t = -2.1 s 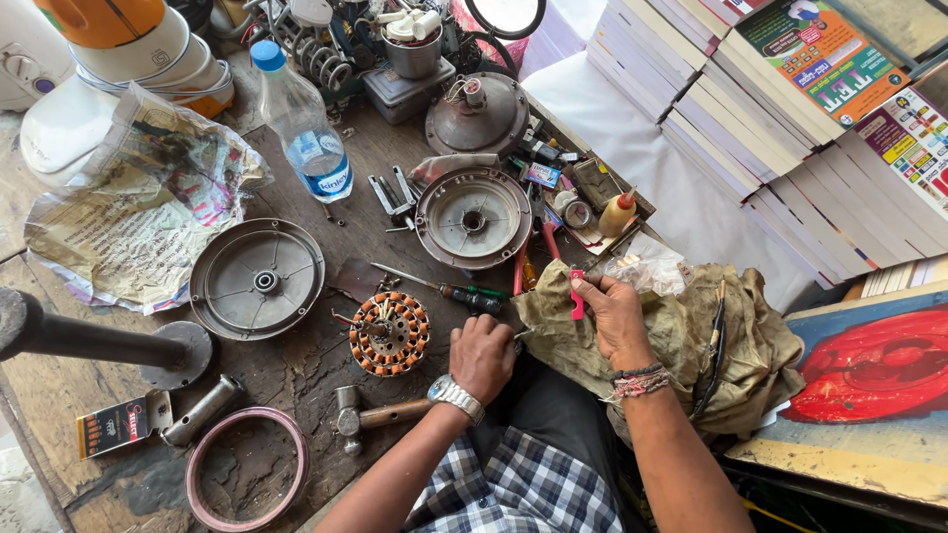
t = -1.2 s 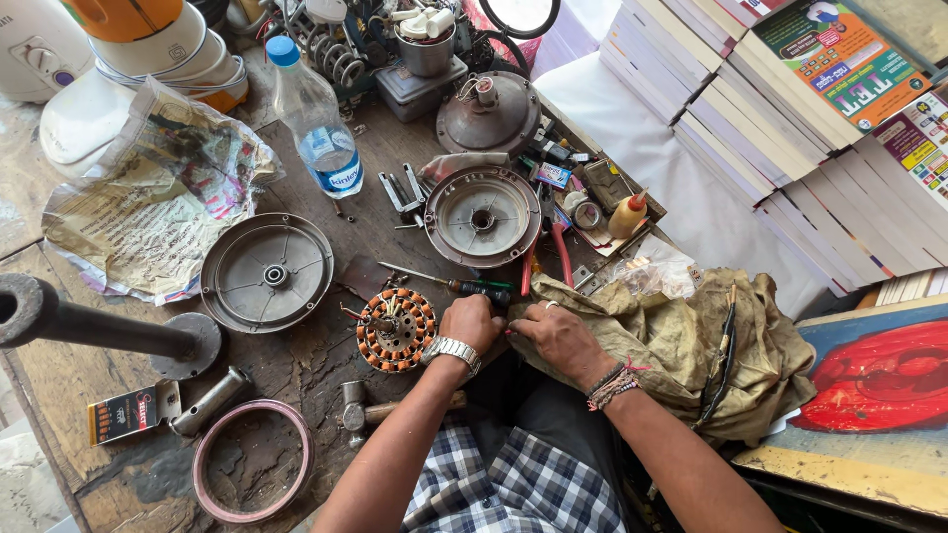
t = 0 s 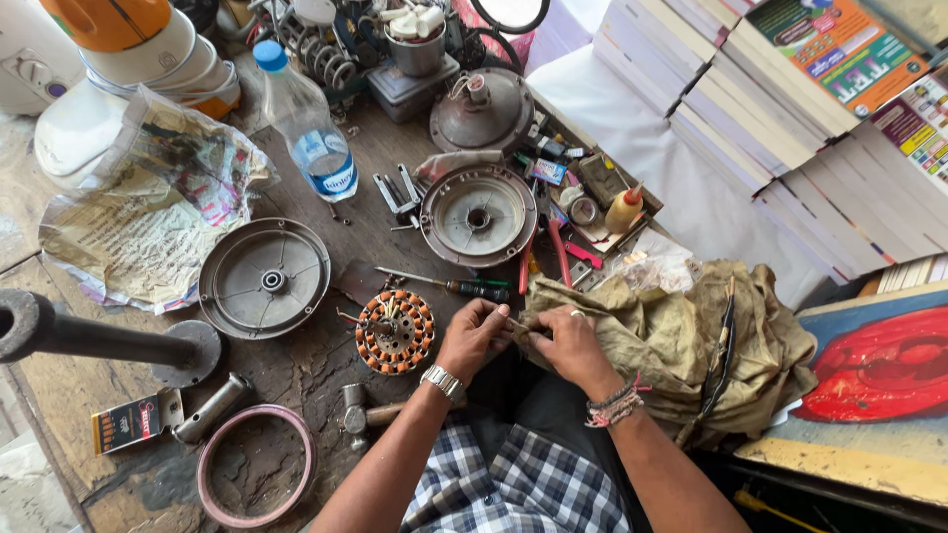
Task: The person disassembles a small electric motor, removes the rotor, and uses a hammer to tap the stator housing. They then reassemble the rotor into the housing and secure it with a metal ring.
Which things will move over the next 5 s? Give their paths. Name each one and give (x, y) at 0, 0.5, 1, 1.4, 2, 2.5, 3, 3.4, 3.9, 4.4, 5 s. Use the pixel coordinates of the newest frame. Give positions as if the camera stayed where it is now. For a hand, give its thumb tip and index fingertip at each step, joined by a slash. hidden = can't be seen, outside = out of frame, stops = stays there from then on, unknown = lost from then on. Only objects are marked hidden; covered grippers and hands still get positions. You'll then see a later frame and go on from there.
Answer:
left hand: (503, 306)/(505, 318) (520, 307)/(519, 321) (521, 311)/(527, 326) (524, 320)/(529, 325) (543, 332)/(543, 325) (547, 324)/(547, 329) (545, 365)/(541, 363) (534, 359)/(532, 357) (531, 347)/(533, 347) (535, 349)/(533, 344) (536, 355)/(541, 360)
right hand: (527, 337)/(531, 326) (518, 335)/(523, 334) (535, 346)/(544, 336) (542, 333)/(537, 331) (547, 338)/(547, 331) (544, 349)/(552, 349) (552, 378)/(559, 370) (549, 366)/(555, 361) (545, 352)/(544, 348) (542, 355)/(545, 349) (547, 377)/(557, 375)

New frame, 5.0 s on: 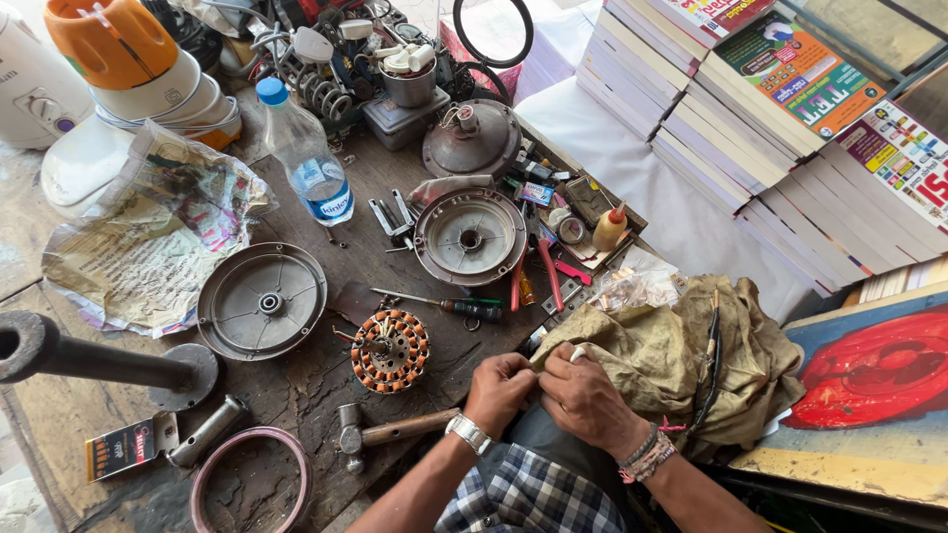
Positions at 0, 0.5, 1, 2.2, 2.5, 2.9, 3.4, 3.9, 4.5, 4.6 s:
pink utility knife: (573, 272) (573, 272) (570, 271) (532, 323) (522, 336) (535, 290) (560, 252) stops
left hand: (531, 373)/(536, 379) (496, 354)/(496, 356) (493, 346)/(480, 345) (489, 350)/(479, 343) (489, 348)/(482, 339) (495, 349)/(485, 343) (507, 354)/(505, 341) (514, 348)/(512, 349) (501, 371)/(499, 342) (492, 382)/(489, 350)
right hand: (542, 394)/(552, 392) (560, 317)/(565, 322) (568, 271)/(572, 257) (509, 359)/(501, 351) (544, 342)/(533, 333) (543, 296)/(542, 279) (516, 364)/(518, 356) (520, 366)/(528, 362) (516, 392)/(516, 358) (500, 398)/(494, 371)

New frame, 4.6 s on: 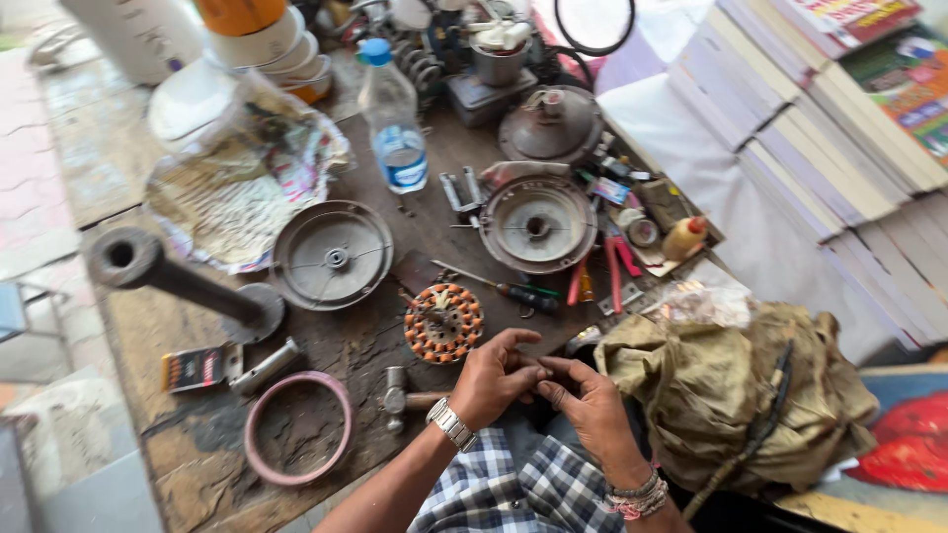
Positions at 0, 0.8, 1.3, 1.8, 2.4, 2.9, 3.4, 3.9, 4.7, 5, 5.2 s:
small khaki cloth strip: (533, 370) (542, 275) (540, 232) (542, 233) (544, 234) (528, 221) hidden hidden hidden hidden hidden
reddish-brown motor cover with grey inside: (538, 224) (538, 224) (538, 224) (538, 224) (541, 227) (520, 214) (375, 271) (412, 310) (407, 299) stops
left hand: (537, 371)/(537, 339) (432, 362)/(430, 349) (424, 389)/(422, 379) (423, 388)/(421, 379) (419, 374)/(418, 363) (381, 343)/(383, 332) (298, 265)/(344, 271) (371, 323)/(362, 296) (371, 318)/(358, 289) stops
right hand: (541, 388)/(538, 361) (553, 272)/(558, 269) (543, 245)/(545, 236) (543, 243)/(541, 236) (583, 231)/(609, 223) (569, 220)/(587, 200) (443, 263)/(444, 242) (501, 312)/(492, 311) (496, 300)/(488, 303) stops

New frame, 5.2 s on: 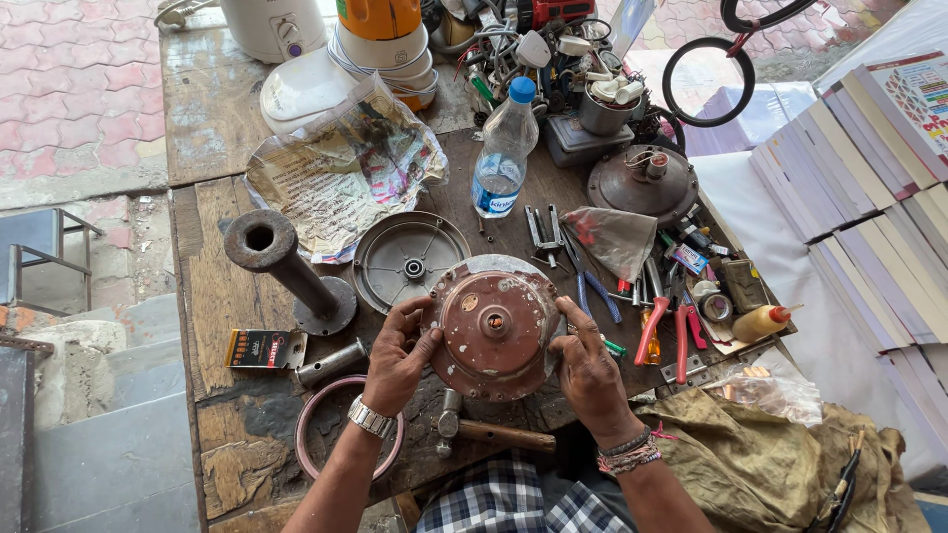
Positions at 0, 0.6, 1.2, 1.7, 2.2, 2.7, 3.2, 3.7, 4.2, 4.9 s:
reddish-brown motor cover with grey inside: (495, 329) (503, 352) (505, 357) (515, 354) stops
wooden-handled ball-peen hammer: (481, 431) (481, 431) (481, 431) (481, 431) (481, 431) (470, 437) (589, 391) (555, 362) (576, 402) (565, 382)
left hand: (440, 332)/(431, 301) (454, 355)/(445, 325) (481, 388)/(469, 328) (505, 406)/(495, 322) (499, 401)/(492, 314) (505, 395)/(488, 305) (502, 401)/(497, 307) (504, 400)/(496, 307) (510, 403)/(489, 311) (509, 399)/(495, 302)
right hand: (564, 347)/(556, 345) (571, 369)/(561, 365) (576, 376)/(564, 361) (508, 407)/(538, 327) (512, 404)/(531, 328) (502, 450)/(497, 432) (585, 433)/(597, 389) (558, 401)/(573, 358) (567, 438)/(585, 394) (556, 412)/(578, 368)

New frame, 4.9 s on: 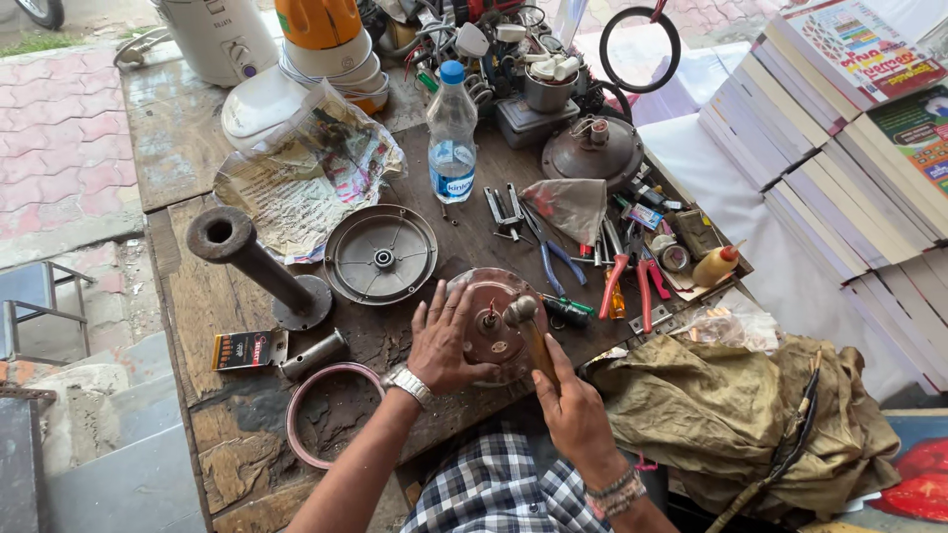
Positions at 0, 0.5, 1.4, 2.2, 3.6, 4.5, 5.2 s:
wooden-handled ball-peen hammer: (535, 343) (529, 355) (530, 313) (537, 356) (528, 354) (556, 337) (537, 347)
right hand: (535, 376)/(551, 333) (531, 394)/(545, 351) (534, 343)/(540, 299) (540, 393)/(549, 350) (533, 393)/(542, 351) (549, 389)/(569, 345) (534, 389)/(549, 347)

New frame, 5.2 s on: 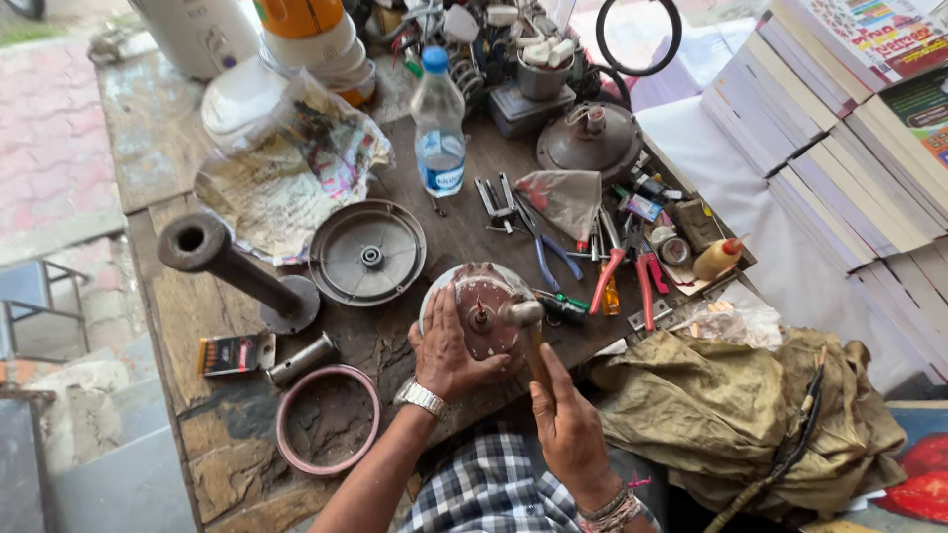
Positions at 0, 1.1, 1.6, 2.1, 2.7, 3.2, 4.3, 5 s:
wooden-handled ball-peen hammer: (533, 348) (550, 368) (534, 326) (532, 332) (554, 395) (545, 345) (524, 332) (536, 335)
left hand: (506, 362)/(447, 285) (472, 376)/(456, 282) (501, 357)/(456, 279) (500, 354)/(455, 277) (477, 368)/(428, 295) (502, 367)/(456, 282) (504, 361)/(457, 283) (485, 376)/(447, 286)
right hand: (532, 389)/(546, 346) (549, 408)/(563, 364) (530, 365)/(548, 324) (529, 369)/(541, 329) (562, 434)/(571, 395) (548, 384)/(561, 342) (529, 369)/(535, 329) (537, 369)/(548, 331)

